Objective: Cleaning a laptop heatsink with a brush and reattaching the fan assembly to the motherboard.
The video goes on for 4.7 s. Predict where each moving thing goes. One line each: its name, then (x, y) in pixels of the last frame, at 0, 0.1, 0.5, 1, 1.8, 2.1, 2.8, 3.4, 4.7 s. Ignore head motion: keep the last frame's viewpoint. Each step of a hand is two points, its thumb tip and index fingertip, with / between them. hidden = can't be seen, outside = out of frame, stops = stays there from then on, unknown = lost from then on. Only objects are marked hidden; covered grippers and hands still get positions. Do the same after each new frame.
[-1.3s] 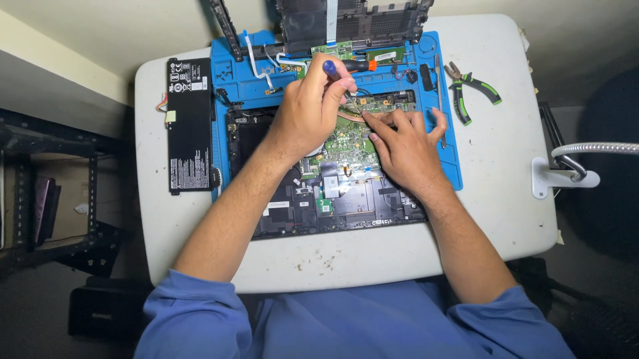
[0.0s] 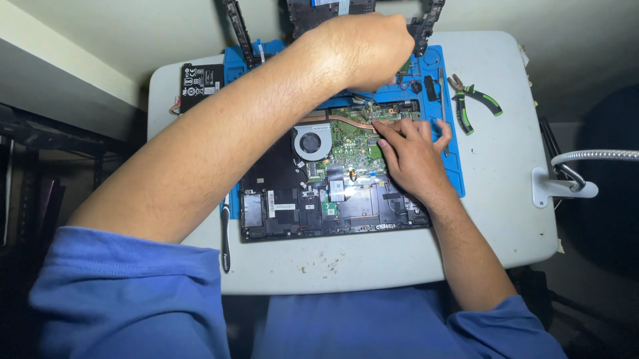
left hand: (387, 79)/(368, 75) (360, 73)/(371, 90) (358, 68)/(368, 88) (383, 86)/(371, 77) (382, 60)/(377, 83) (371, 77)/(364, 78) (413, 93)/(398, 71) (416, 86)/(406, 76) (419, 94)/(411, 93)
right hand: (381, 143)/(374, 124) (381, 143)/(373, 125) (381, 144)/(373, 125) (380, 143)/(373, 125) (384, 144)/(373, 125) (390, 138)/(378, 125) (419, 137)/(402, 123) (422, 137)/(402, 125) (419, 139)/(401, 129)

